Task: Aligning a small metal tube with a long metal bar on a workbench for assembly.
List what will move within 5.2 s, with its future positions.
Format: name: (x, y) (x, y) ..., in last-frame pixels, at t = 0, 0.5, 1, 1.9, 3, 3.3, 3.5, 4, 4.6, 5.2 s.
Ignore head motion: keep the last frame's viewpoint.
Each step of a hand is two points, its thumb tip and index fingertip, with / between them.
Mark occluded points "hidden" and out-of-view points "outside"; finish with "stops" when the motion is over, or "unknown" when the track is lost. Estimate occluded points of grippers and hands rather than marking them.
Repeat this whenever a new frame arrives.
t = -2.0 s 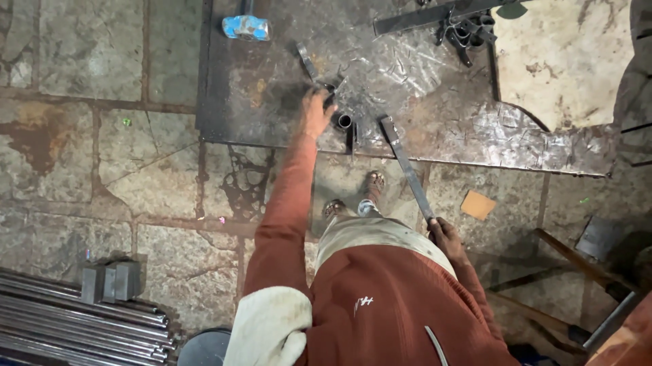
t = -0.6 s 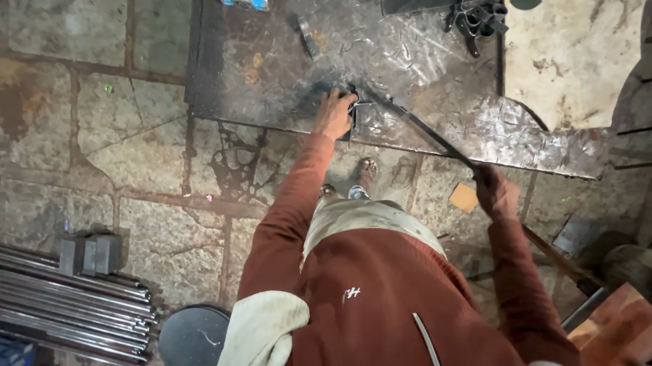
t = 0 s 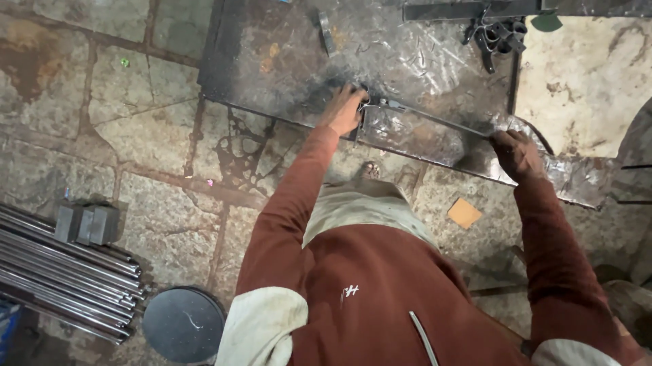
long flat steel bending bar: (440, 120) (442, 115) (437, 111) (438, 110) (441, 115) (440, 122) (441, 121) (432, 140) (416, 145) (395, 164)
left hand: (358, 115)/(366, 95) (367, 114)/(379, 98) (364, 111)/(376, 100) (361, 107)/(374, 100) (379, 129)/(380, 105) (381, 123)/(388, 100) (382, 122)/(385, 102) (381, 122)/(386, 106) (453, 164)/(444, 169) (416, 195)/(405, 190)
right hand: (493, 142)/(493, 139) (497, 129)/(493, 123) (488, 121)/(485, 114) (489, 119)/(485, 113) (459, 175)/(493, 115) (458, 177)/(490, 125) (456, 177)/(488, 127) (452, 173)/(472, 157) (447, 183)/(463, 178) (396, 218)/(412, 214)

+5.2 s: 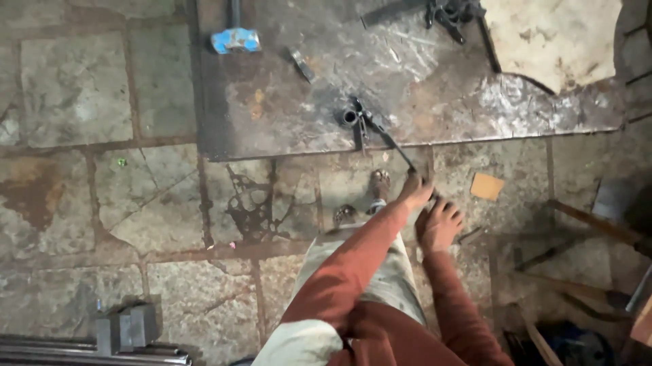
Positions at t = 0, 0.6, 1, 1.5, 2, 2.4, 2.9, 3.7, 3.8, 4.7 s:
long flat steel bending bar: (403, 157) (388, 166) (377, 174) (388, 183) (379, 146) (402, 161) (417, 158) (421, 144) (422, 143) (408, 129)
small curved metal clamp piece: (360, 111) (360, 111) (360, 111) (360, 111) (360, 111) (332, 108) (335, 104) (337, 101) (332, 95) (316, 72)
left hand: (435, 178)/(422, 179) (414, 191)/(397, 182) (386, 206)/(380, 202) (407, 217)/(395, 201) (403, 187)/(387, 180) (327, 120)/(323, 109) (333, 104)/(332, 98) (335, 99)/(333, 95) (329, 99)/(327, 94) (313, 73)/(310, 71)
right hand: (427, 205)/(440, 196) (402, 213)/(401, 222) (378, 223)/(377, 235) (398, 231)/(395, 241) (396, 199)/(394, 200) (426, 207)/(419, 219) (451, 199)/(445, 212) (466, 174)/(466, 188) (467, 173)/(467, 185) (434, 166)/(433, 180)

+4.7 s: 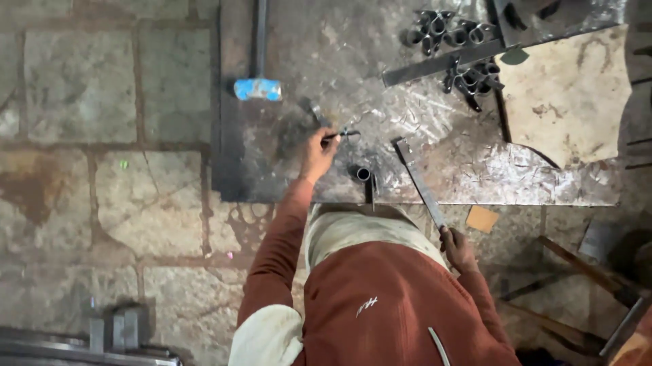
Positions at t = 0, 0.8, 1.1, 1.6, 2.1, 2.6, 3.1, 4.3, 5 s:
long flat steel bending bar: (422, 187) (417, 188) (419, 184) (421, 183) (419, 182) (419, 183) (417, 181) (439, 187) (442, 172)
small curved metal clamp piece: (318, 114) (318, 114) (318, 114) (315, 124) (327, 135) (337, 138) (353, 169) (373, 170) (371, 170)
left hand: (339, 139)/(336, 134) (340, 92)/(350, 85) (306, 116)/(312, 104) (306, 132)/(307, 110) (325, 143)/(325, 131) (329, 150)/(335, 136) (355, 177)/(352, 157) (365, 179)/(370, 166) (362, 177)/(368, 164)
right hand: (445, 228)/(442, 239) (412, 234)/(408, 241) (416, 230)/(413, 239) (415, 230)/(412, 239) (414, 230)/(411, 239) (414, 231)/(411, 239) (414, 228)/(410, 231) (481, 215)/(482, 211) (490, 183)/(489, 177)

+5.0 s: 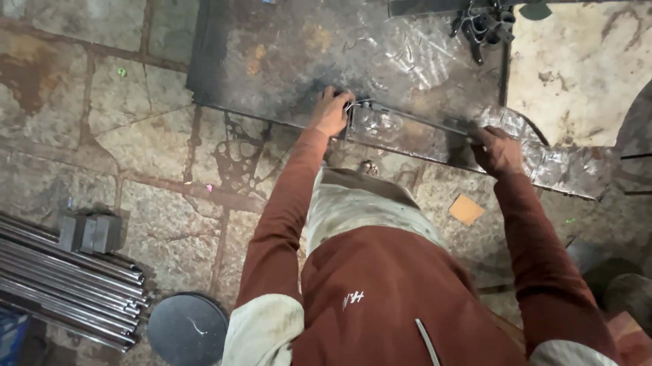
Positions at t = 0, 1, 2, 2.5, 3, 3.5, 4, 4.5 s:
long flat steel bending bar: (426, 121) (419, 116) (420, 117) (420, 121) (407, 152) (373, 178) (380, 166) (365, 171)
left hand: (343, 111)/(353, 97) (342, 113)/(352, 91) (341, 114)/(355, 98) (415, 131)/(421, 112) (405, 152)/(409, 142) (372, 181)/(380, 166) (389, 184)/(381, 176) (373, 202)/(371, 196)
right hand: (472, 142)/(472, 135) (467, 137)/(466, 127) (465, 136)/(462, 126) (446, 170)/(463, 125) (429, 188)/(443, 175) (363, 220)/(389, 217) (387, 206)/(381, 223) (363, 220)/(358, 224)

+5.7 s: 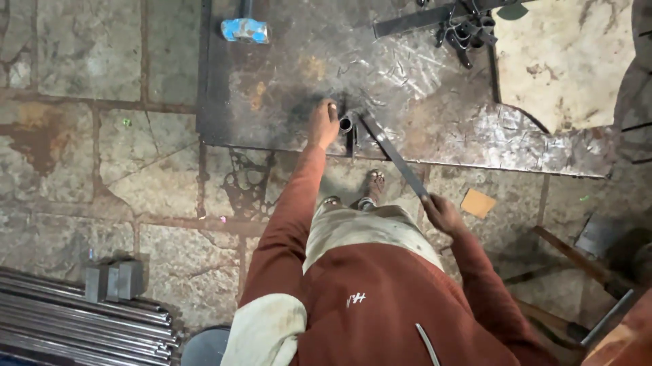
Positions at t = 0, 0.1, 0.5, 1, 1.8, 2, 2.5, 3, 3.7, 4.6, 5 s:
long flat steel bending bar: (395, 159) (393, 146) (416, 155) (417, 153) (417, 155) (418, 155) (417, 151) (416, 151) (415, 148) (415, 150) (421, 144)
small curved metal clamp piece: (341, 106) (348, 106) (348, 107) (335, 100) (345, 111) (350, 113) (349, 107) (349, 110) (350, 110) (356, 115) (351, 122)
left hand: (333, 106)/(333, 101) (343, 104)/(334, 101) (354, 117)/(333, 97) (332, 95)/(331, 92) (347, 115)/(342, 108) (348, 119)/(346, 110) (342, 114)/(343, 110) (351, 125)/(342, 112) (352, 116)/(346, 109) (357, 117)/(352, 114) (346, 135)/(353, 117)
right hand: (424, 197)/(428, 207) (422, 184)/(427, 197) (440, 197)/(441, 209) (445, 194)/(448, 205) (443, 195)/(445, 207) (443, 195)/(444, 206) (444, 194)/(444, 205) (444, 193)/(447, 205) (446, 189)/(449, 199) (443, 191)/(444, 200) (462, 182)/(465, 182)

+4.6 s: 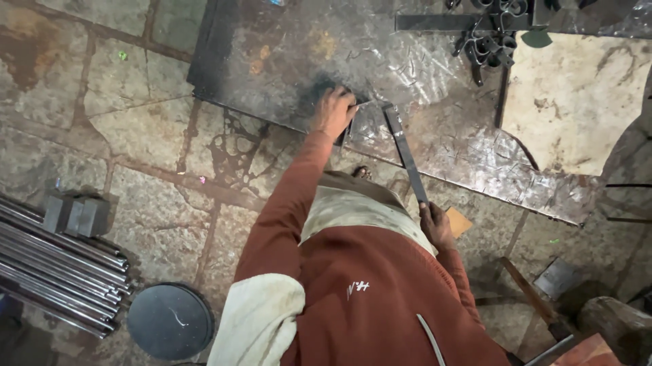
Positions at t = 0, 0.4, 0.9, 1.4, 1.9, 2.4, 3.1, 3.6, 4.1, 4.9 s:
long flat steel bending bar: (406, 157) (413, 152) (423, 136) (426, 120) (421, 123) (419, 123) (421, 125) (420, 126) (418, 135) (362, 185)
left hand: (356, 108)/(352, 104) (341, 124)/(353, 108) (348, 122)/(363, 99) (348, 115)/(363, 105) (349, 112)/(362, 105) (350, 111)/(362, 106) (349, 110)/(361, 107) (353, 119)/(360, 110) (420, 149)/(424, 134) (366, 202)/(372, 182)
right hand: (422, 203)/(422, 212) (443, 199)/(446, 200) (463, 162)/(467, 155) (468, 135)/(474, 129) (460, 143)/(464, 135) (458, 140)/(463, 136) (439, 175)/(461, 133) (438, 183)/(465, 135) (439, 182)/(467, 147) (340, 231)/(374, 227)

